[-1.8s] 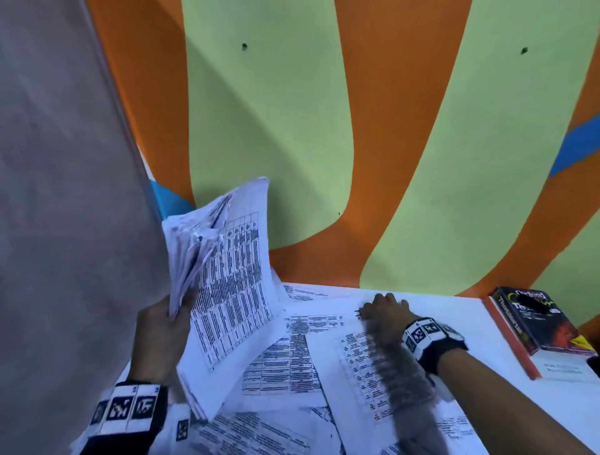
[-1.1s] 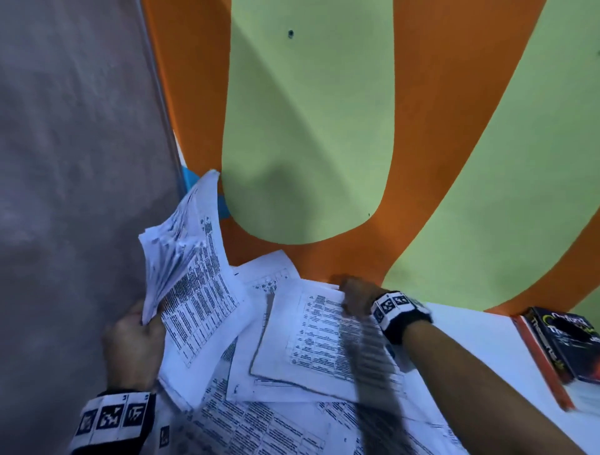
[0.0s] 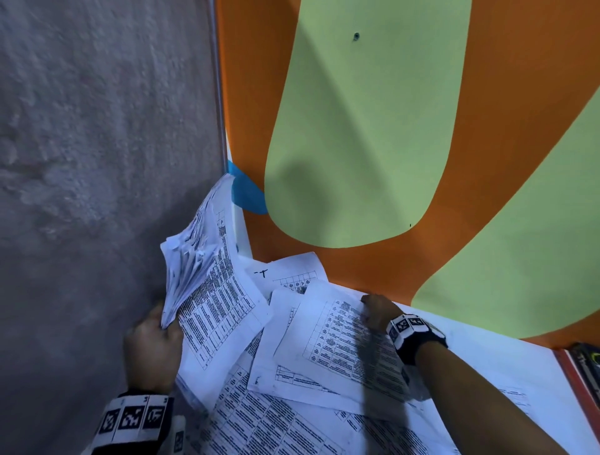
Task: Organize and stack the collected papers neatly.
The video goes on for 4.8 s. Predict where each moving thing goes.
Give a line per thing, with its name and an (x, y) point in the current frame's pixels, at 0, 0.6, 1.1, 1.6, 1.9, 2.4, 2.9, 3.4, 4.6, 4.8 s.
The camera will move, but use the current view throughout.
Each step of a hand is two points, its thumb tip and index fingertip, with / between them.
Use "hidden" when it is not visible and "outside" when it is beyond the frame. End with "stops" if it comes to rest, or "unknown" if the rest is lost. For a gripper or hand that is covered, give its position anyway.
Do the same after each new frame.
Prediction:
thick stack of printed papers: (212, 293) (198, 291) (198, 300) (195, 289) (227, 283) (301, 334) (382, 323) (391, 342) (361, 299) (314, 280)
printed sheets marked I.T: (345, 349) (388, 331) outside (369, 421) (431, 422) (399, 366) hidden hidden hidden hidden
left hand: (173, 316)/(172, 318) (166, 315)/(162, 324) (161, 326)/(158, 318) (166, 304)/(161, 323) (203, 295)/(199, 314) (311, 316)/(315, 334) (355, 325)/(342, 315) (364, 316)/(350, 305) (324, 296)/(311, 322) (294, 288)/(277, 321)
right hand: (364, 317)/(360, 300) (421, 305)/(442, 320) (301, 404)/(311, 405) (418, 371)/(436, 382) (468, 415)/(497, 439) (438, 362)/(443, 373) (422, 342)/(434, 320) (484, 295)/(507, 263) (387, 414)/(403, 390) (396, 417)/(402, 409)

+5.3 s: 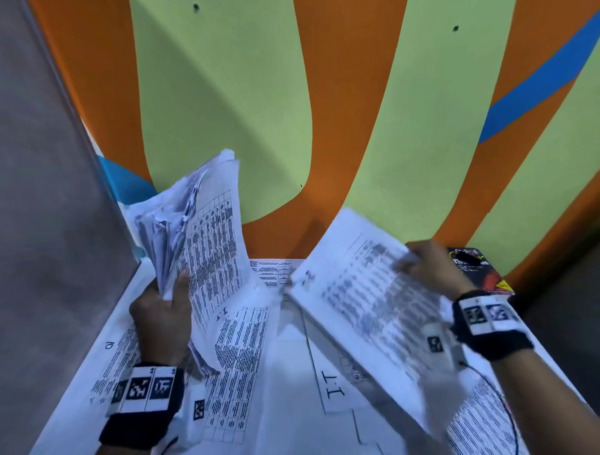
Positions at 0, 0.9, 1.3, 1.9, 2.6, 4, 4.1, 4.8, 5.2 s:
thick stack of printed papers: (199, 253) (220, 251) (215, 249) (120, 256) (94, 290) (50, 302) (51, 302) (165, 235) (257, 276)
printed sheets marked H.R: (375, 310) (387, 356) (374, 347) (310, 274) (272, 354) (209, 313) (235, 296) (282, 261) hidden
left hand: (187, 271)/(181, 291) (206, 274)/(200, 280) (201, 269)/(196, 276) (99, 273)/(103, 308) (74, 312)/(71, 360) (24, 327)/(23, 378) (25, 320)/(31, 366) (175, 236)/(186, 234) (229, 263)/(222, 249)
right hand: (397, 268)/(406, 274) (385, 313)/(368, 296) (383, 307)/(377, 312) (350, 270)/(356, 274) (309, 335)/(315, 335) (245, 295)/(248, 289) (271, 268)/(270, 258) (317, 246)/(317, 242) (305, 258)/(299, 250)

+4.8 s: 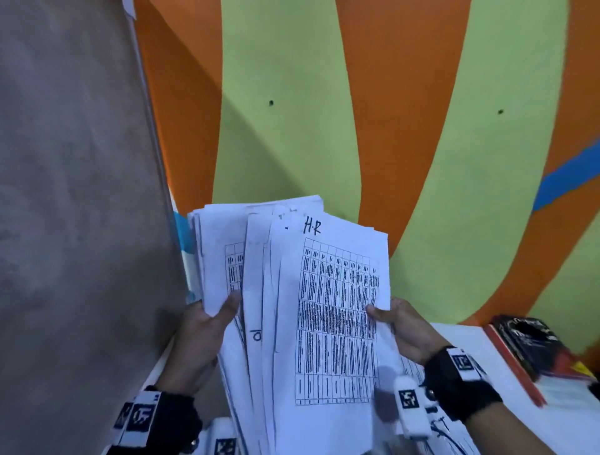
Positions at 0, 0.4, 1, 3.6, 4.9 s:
thick stack of printed papers: (230, 291) (306, 335) (344, 319) (286, 306) hidden
printed sheets marked I.T: outside outside hidden (435, 410) (434, 423)
left hand: (238, 293)/(246, 290) (284, 322)/(276, 306) (315, 295)/(283, 314) (272, 315)/(254, 345) unknown
right hand: (365, 307)/(365, 303) (352, 320)/(346, 310) (398, 277)/(447, 229) (463, 396)/(486, 395) (457, 424)/(477, 410)

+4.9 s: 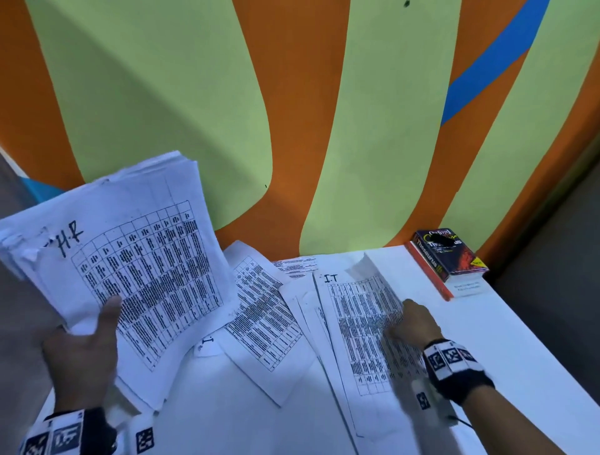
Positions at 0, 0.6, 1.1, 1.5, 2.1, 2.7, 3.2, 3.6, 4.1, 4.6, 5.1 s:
thick stack of printed papers: hidden (93, 288) (131, 290) (224, 263) (223, 302) (111, 275) (71, 292) (24, 296) (20, 309) (92, 300) (219, 319)
printed sheets marked I.T: (368, 336) (381, 254) (256, 286) hidden hidden hidden hidden hidden hidden hidden hidden
printed sheets marked I.T: (261, 319) (261, 319) hidden hidden hidden (249, 321) (243, 356) (250, 350) (260, 335) (264, 251) (242, 322)
right hand: (385, 333)/(401, 317) (403, 248)/(402, 249) (285, 278)/(281, 270) (276, 260)/(297, 246) (276, 234)/(285, 176) (263, 315)/(287, 294) (285, 308)/(285, 309) (266, 293)/(261, 262) (272, 291)/(273, 272) (305, 232)/(342, 232) (279, 259)/(283, 266)

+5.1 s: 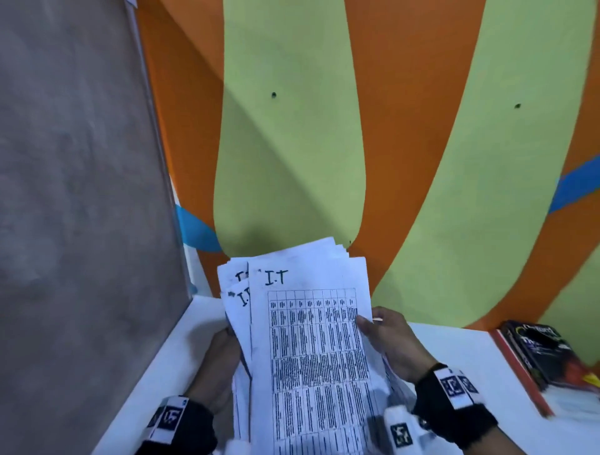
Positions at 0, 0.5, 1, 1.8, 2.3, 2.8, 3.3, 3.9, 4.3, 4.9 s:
thick stack of printed papers: (291, 356) (318, 323) (330, 331) (327, 327) (323, 326) (329, 326) (351, 332) (366, 311) (351, 330) (354, 355)
left hand: (252, 327)/(265, 325) (279, 309)/(278, 315) (300, 309)/(290, 282) (301, 301)/(285, 276) (285, 278)/(284, 278) (299, 296)/(294, 289) (294, 295)/(262, 229) (332, 279)/(318, 275) (286, 297)/(283, 283) (287, 333)/(282, 322)
right hand: (354, 314)/(356, 321) (373, 303)/(367, 290) (372, 280)/(386, 235) (380, 288)/(435, 240) (376, 286)/(384, 258) (374, 315)/(372, 292) (398, 304)/(394, 287) (390, 275)/(396, 276) (442, 331)/(442, 313) (437, 368)/(433, 358)

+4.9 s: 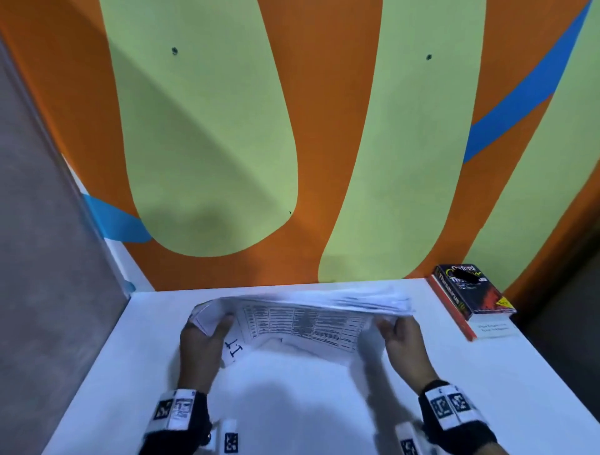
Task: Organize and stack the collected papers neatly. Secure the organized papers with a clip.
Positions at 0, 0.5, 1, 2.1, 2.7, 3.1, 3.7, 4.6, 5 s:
thick stack of printed papers: (302, 322) (298, 321) (298, 325) (297, 283) (305, 297) (322, 303) (350, 271) (355, 270) (350, 277)
black binder clip: (464, 275) (464, 275) (464, 275) (464, 275) (464, 275) (464, 275) (464, 270) (463, 238) (440, 183)
left hand: (232, 314)/(225, 304) (230, 315)/(215, 300) (227, 312)/(221, 298) (265, 239)/(256, 224) (277, 267)/(267, 269) (295, 260)/(294, 242) (325, 220)/(331, 220) (328, 223)/(329, 219) (327, 230)/(329, 244)
right hand: (378, 318)/(374, 310) (375, 318)/(381, 298) (372, 328)/(377, 308) (360, 239)/(368, 237) (354, 276)/(350, 269) (369, 286)/(364, 274) (458, 284)/(460, 259) (468, 261)/(481, 234) (467, 209)/(457, 170)

